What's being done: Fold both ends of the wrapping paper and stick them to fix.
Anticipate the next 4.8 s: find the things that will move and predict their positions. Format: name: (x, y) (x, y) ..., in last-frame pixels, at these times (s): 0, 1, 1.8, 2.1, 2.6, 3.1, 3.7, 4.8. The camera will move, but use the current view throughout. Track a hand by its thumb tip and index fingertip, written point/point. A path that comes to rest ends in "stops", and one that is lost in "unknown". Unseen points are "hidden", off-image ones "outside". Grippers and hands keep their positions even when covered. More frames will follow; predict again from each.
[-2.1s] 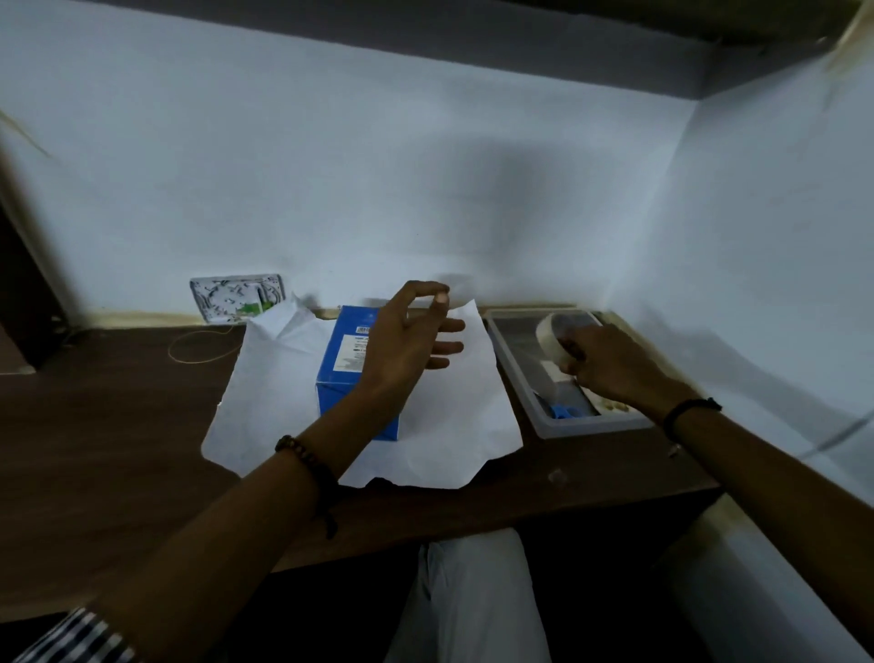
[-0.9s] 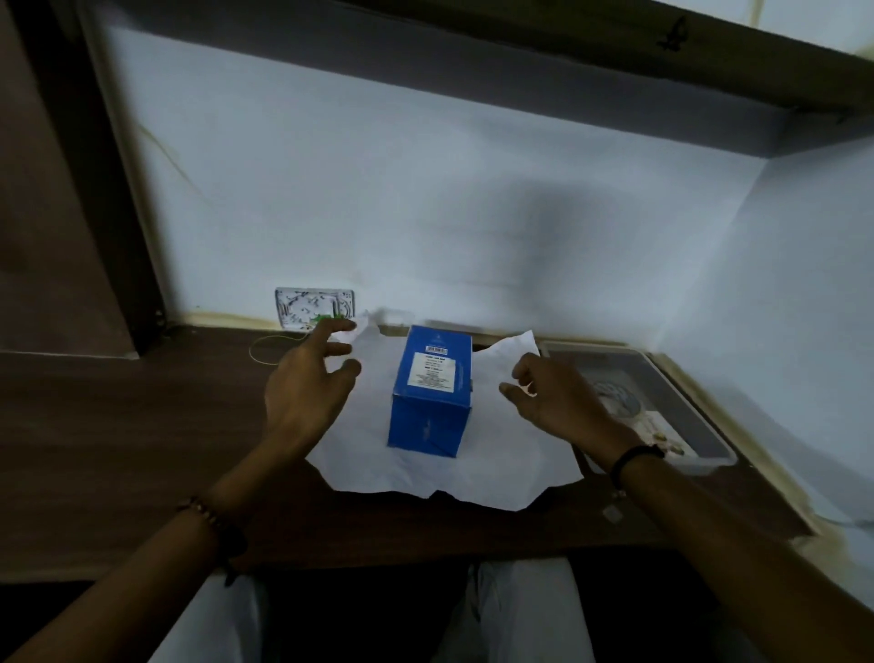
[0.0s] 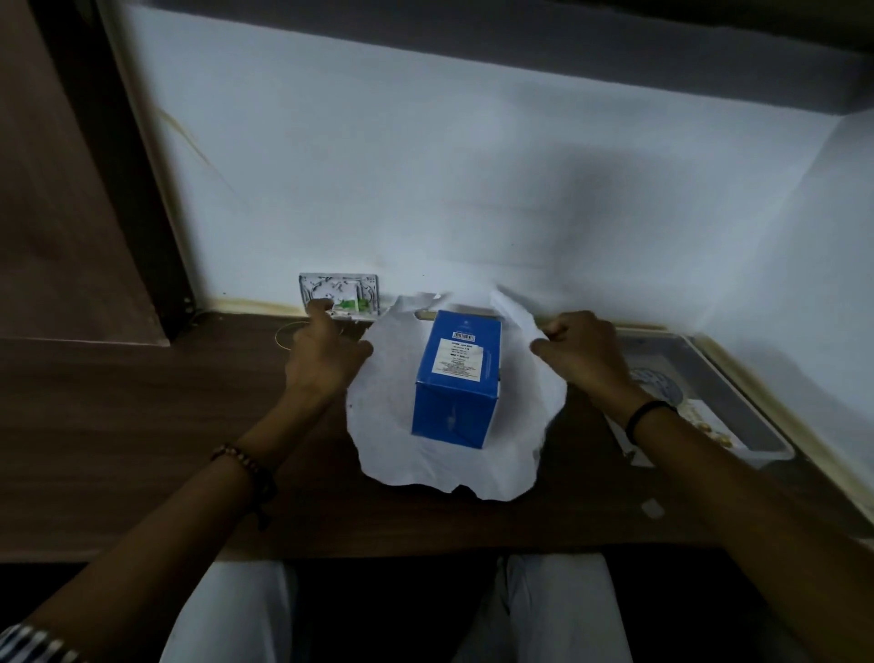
patterned wrapping paper: (455, 402) (439, 396) (440, 398) (432, 397) (442, 396) stops
left hand: (367, 345)/(330, 307) (405, 326)/(372, 294) (434, 337)/(409, 299) (378, 330)/(363, 324) (389, 341)/(419, 353) (416, 336)/(372, 332) (448, 333)/(413, 271) (437, 345)/(427, 277)
right hand: (537, 343)/(542, 351) (483, 354)/(478, 342) (456, 357)/(460, 325) (480, 339)/(475, 317) (495, 349)/(468, 347) (469, 348)/(476, 321) (465, 350)/(465, 320) (443, 295)/(455, 264)

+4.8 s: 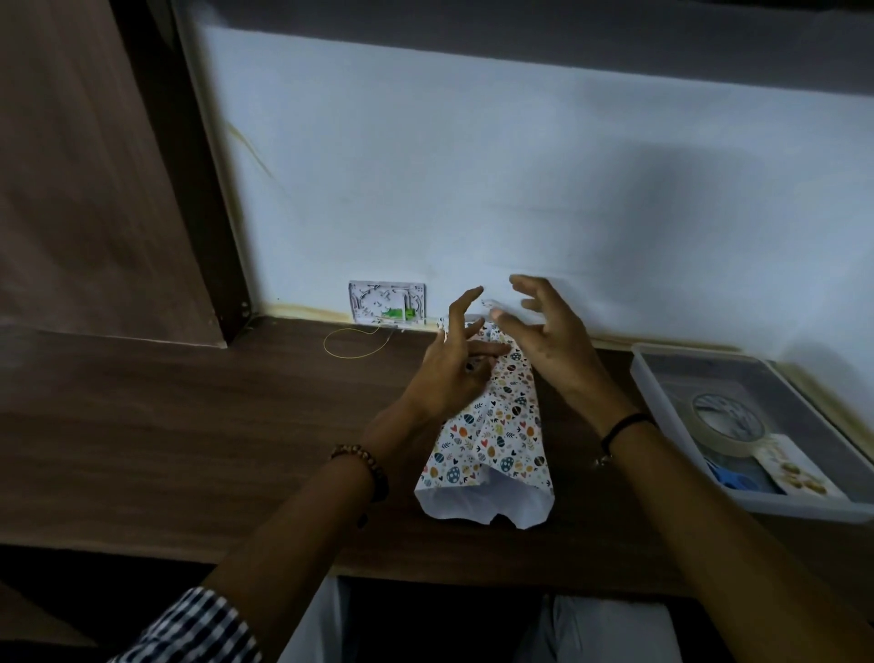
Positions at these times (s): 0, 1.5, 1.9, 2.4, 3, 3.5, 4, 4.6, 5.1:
left hand: (487, 361)/(479, 290) (497, 372)/(450, 296) (507, 377)/(446, 294) (505, 382)/(445, 295) (513, 381)/(454, 288) (518, 376)/(461, 300) (434, 382)/(444, 352) (471, 423)/(481, 398) (494, 425)/(488, 398)
right hand: (495, 309)/(509, 277) (503, 343)/(499, 356) (493, 357)/(499, 364) (492, 364)/(497, 367) (492, 363)/(514, 343) (508, 362)/(520, 346) (523, 374)/(530, 365) (508, 439)/(504, 417) (501, 442)/(500, 427)

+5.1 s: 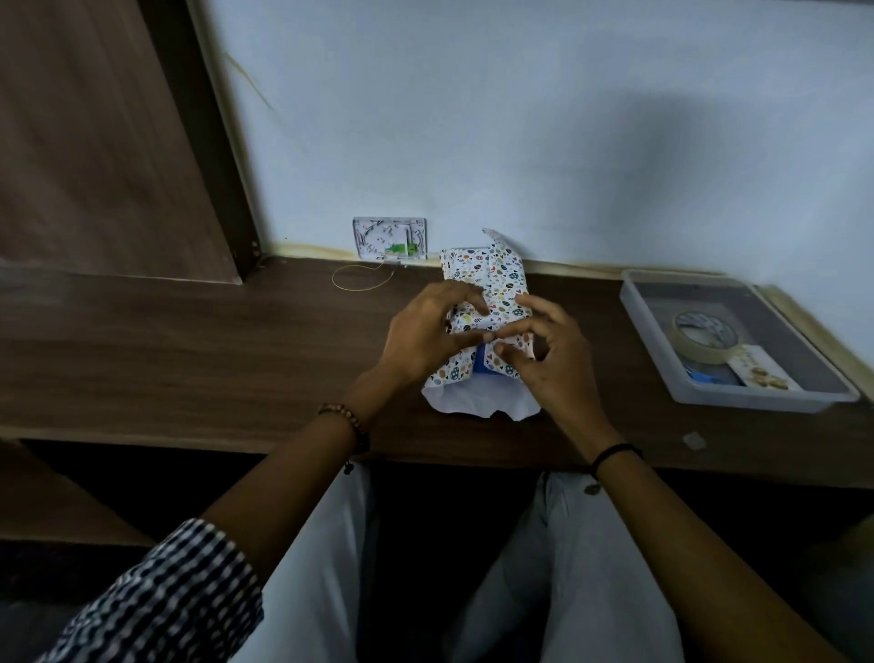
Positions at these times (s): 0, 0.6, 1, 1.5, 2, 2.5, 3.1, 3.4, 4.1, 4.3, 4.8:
left hand: (491, 332)/(486, 309) (458, 323)/(475, 300) (474, 333)/(480, 300) (488, 334)/(490, 301) (492, 336)/(490, 302) (494, 339)/(491, 302) (492, 340)/(489, 305) (492, 340)/(490, 306) (483, 355)/(491, 293) stops
right hand: (498, 348)/(498, 335) (523, 336)/(511, 324) (503, 335)/(530, 300) (496, 342)/(533, 300) (503, 388)/(529, 388) (517, 382)/(513, 381) (480, 362)/(477, 379) (493, 374)/(482, 380) (493, 360)/(478, 349) (494, 360)/(479, 353) (511, 350)/(551, 357)

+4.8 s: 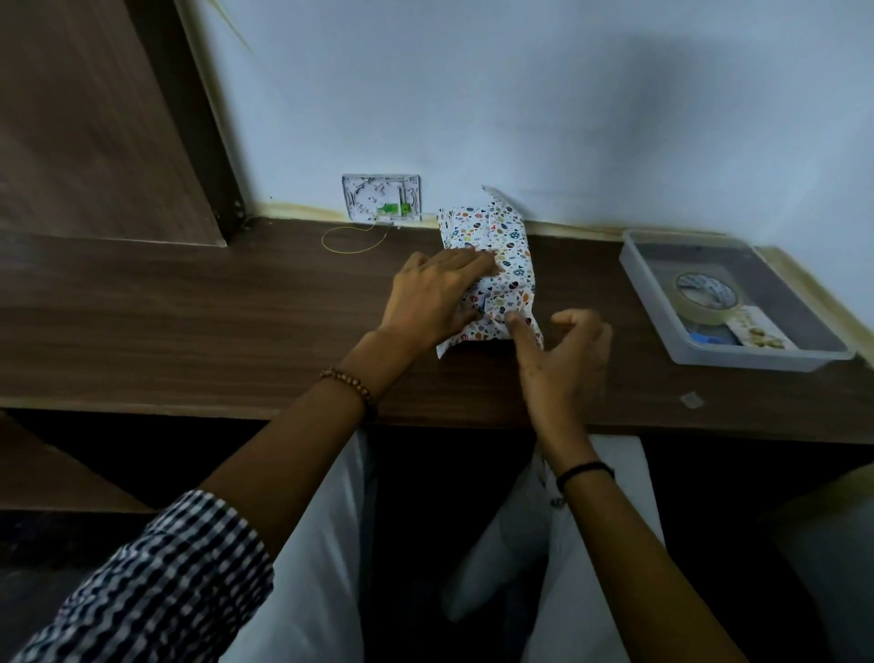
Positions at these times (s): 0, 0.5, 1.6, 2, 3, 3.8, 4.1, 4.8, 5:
left hand: (476, 317)/(490, 256) (479, 323)/(491, 261) (487, 311)/(487, 266) (487, 315)/(488, 265) (490, 313)/(491, 261) (495, 318)/(491, 266) stops
right hand: (512, 311)/(553, 318) (506, 329)/(532, 318) (512, 300)/(522, 328) (516, 319)/(526, 342) (490, 333)/(530, 327) (513, 336)/(518, 361) (441, 357)/(467, 360) (436, 339)/(449, 355) (432, 326)/(468, 340)

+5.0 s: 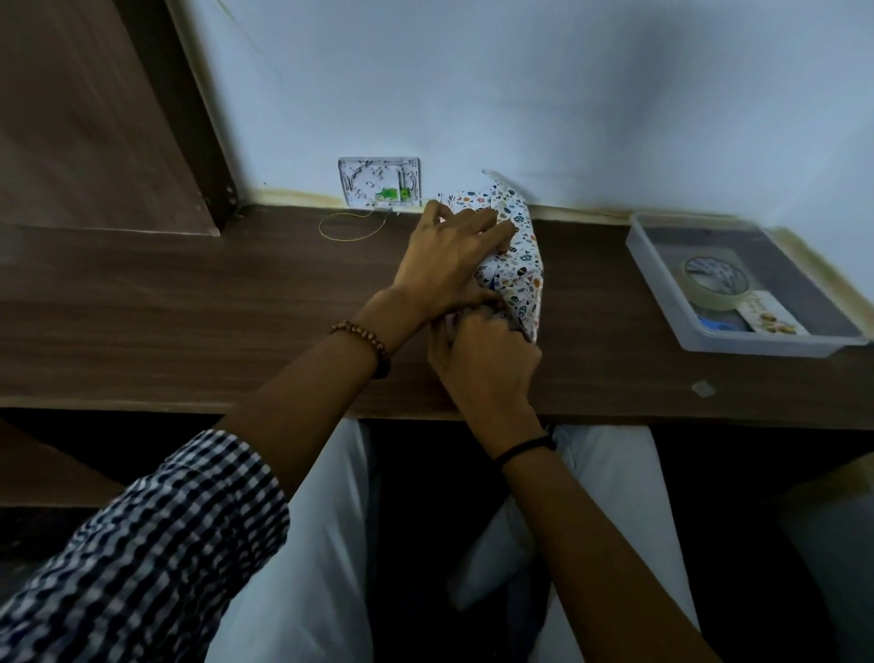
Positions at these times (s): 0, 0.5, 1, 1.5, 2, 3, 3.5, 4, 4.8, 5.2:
roll of clear tape: (713, 282) (713, 282) (713, 282) (711, 276) (700, 275) (567, 250) (579, 281) (612, 320) (609, 305) (595, 321)
left hand: (503, 302)/(496, 249) (498, 303)/(497, 251) (487, 305)/(492, 260) (489, 305)/(495, 255) (491, 300)/(495, 248) (597, 210)/(556, 191) (570, 222)/(568, 223) (621, 234)/(612, 240) (657, 239)/(653, 235) (628, 250)/(629, 243)
right hand: (436, 316)/(474, 330) (446, 326)/(461, 345) (515, 295)/(538, 330) (706, 270)/(710, 269) (701, 287)/(701, 286) (579, 263)/(594, 216) (593, 288)/(608, 247) (623, 298)/(643, 265) (716, 276)/(714, 279) (716, 310)/(731, 305)

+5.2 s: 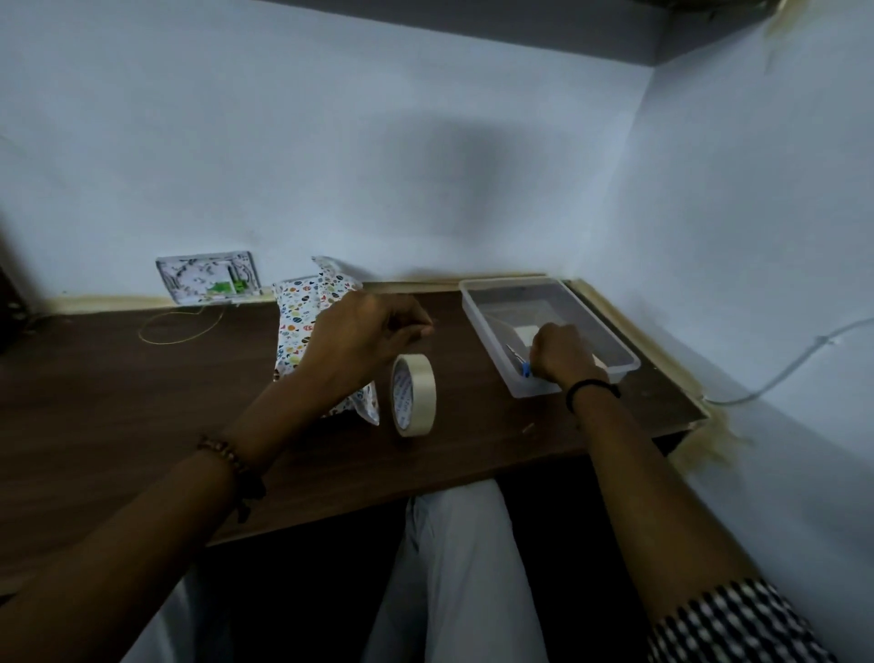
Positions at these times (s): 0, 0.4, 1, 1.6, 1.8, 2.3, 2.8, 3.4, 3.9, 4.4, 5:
roll of clear tape: (412, 395) (409, 379) (403, 374) (403, 377) (401, 377) (402, 376) (403, 373) (406, 369) (406, 369) (421, 352) (532, 335)
small blue-handled scissors: (523, 364) (522, 363) (459, 333) (440, 337) (441, 334) (436, 331) (436, 331) (540, 351) (532, 363) stops
left hand: (429, 327)/(431, 320) (418, 328)/(421, 324) (405, 320)/(408, 320) (410, 320)/(412, 318) (409, 316)/(411, 318) (409, 315)/(407, 317) (410, 308)/(408, 310) (416, 334)/(412, 298) (415, 340)/(412, 291) (411, 321)/(406, 276) (414, 312)/(411, 267)
right hand: (533, 358)/(544, 351) (527, 367)/(533, 345) (473, 352)/(463, 328) (454, 357)/(442, 331) (461, 346)/(443, 324) (452, 336)/(433, 318) (452, 338)/(437, 322) (547, 366)/(557, 354) (531, 337)/(538, 337) (415, 362)/(432, 328) (541, 351)/(539, 320)

